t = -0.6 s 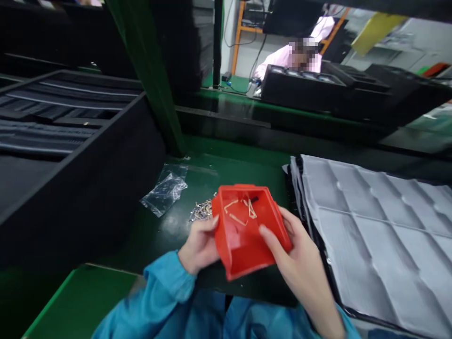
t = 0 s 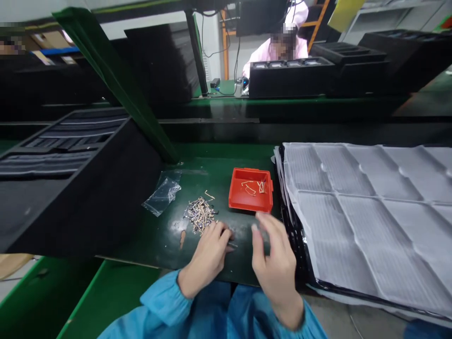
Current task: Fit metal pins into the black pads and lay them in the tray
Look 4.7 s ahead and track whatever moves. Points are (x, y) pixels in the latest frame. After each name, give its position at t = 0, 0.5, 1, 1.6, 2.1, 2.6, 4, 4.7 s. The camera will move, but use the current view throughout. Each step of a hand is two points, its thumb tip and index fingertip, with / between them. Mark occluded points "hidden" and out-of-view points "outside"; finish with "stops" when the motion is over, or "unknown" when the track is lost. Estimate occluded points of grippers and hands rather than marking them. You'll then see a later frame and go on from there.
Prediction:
black pad: hidden hidden hidden hidden (342, 254) (307, 234) (212, 232) (215, 232)
small metal pin: hidden (232, 251) (221, 239) (222, 247) hidden hidden hidden hidden
left hand: (226, 241)/(232, 244) (224, 236)/(229, 245) (202, 221)/(206, 228) (221, 252)/(217, 220) (343, 260)/(327, 237) (283, 243)/(306, 231) (213, 227)/(221, 228) (224, 227)/(223, 232)
right hand: (257, 225)/(257, 213) (238, 250)/(233, 257) (232, 246)/(225, 251) (226, 240)/(226, 256) unknown

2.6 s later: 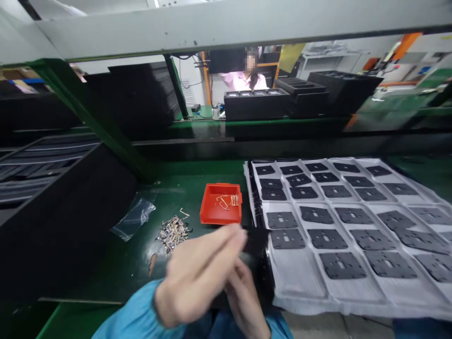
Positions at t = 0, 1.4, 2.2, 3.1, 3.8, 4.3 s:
black pad: (253, 242) (151, 240) (159, 240) (150, 268) (149, 293) (141, 298)
left hand: (235, 255)/(252, 240) (178, 247)/(186, 248) (190, 246)/(190, 252) (179, 306)/(187, 292) (187, 300)/(188, 298) (181, 316)/(177, 316)
right hand: (224, 263)/(214, 269) (191, 251)/(185, 256) (198, 257)/(194, 259) (201, 280)/(204, 280) (203, 285)/(203, 299) (204, 297)/(208, 307)

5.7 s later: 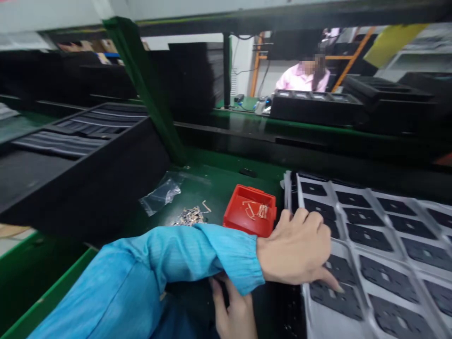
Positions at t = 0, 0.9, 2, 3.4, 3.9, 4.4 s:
black pad: (337, 299) (337, 299) (337, 299) (337, 299) (329, 292) (228, 242)
small metal pin: hidden (218, 231) (203, 257) hidden hidden hidden
left hand: (343, 282)/(313, 237) (221, 233)/(223, 240) (199, 230)/(202, 244) (216, 225)/(223, 236) (357, 304)/(324, 253) (238, 239)/(239, 230)
right hand: (216, 284)/(210, 276) (212, 268)/(201, 273) (210, 270)/(200, 270) unknown

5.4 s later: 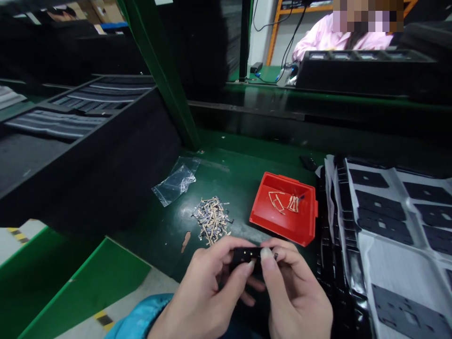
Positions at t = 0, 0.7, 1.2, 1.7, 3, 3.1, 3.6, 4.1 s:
black pad: (249, 258) (252, 259) (254, 284) (260, 317) outside (259, 318) (256, 153) (301, 161)
left hand: (257, 260)/(266, 252) (249, 240)/(249, 259) (250, 274)/(261, 288) outside/(266, 334) outside (213, 324)/(246, 331) (254, 154)/(251, 146) (235, 212)/(234, 222)
right hand: (264, 253)/(264, 259) (271, 266)/(284, 254) (261, 287)/(283, 276) (284, 320)/(275, 331) outside outside (255, 278)/(248, 287) unknown

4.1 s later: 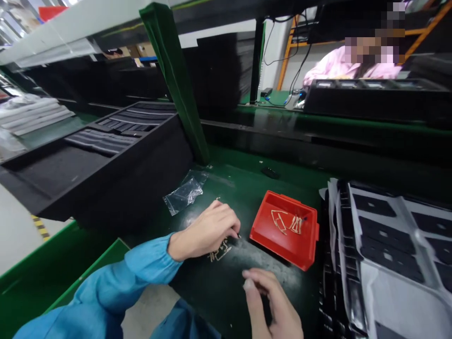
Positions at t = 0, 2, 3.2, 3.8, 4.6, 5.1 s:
black pad: outside outside outside (307, 319) (256, 293) (254, 280)
small metal pin: (238, 235) (260, 327) outside (318, 327) hidden hidden
left hand: (237, 227)/(235, 236) outside/(257, 256) outside/(407, 335) (314, 328)/(325, 323) (269, 303)/(277, 295) (245, 261)/(251, 270)

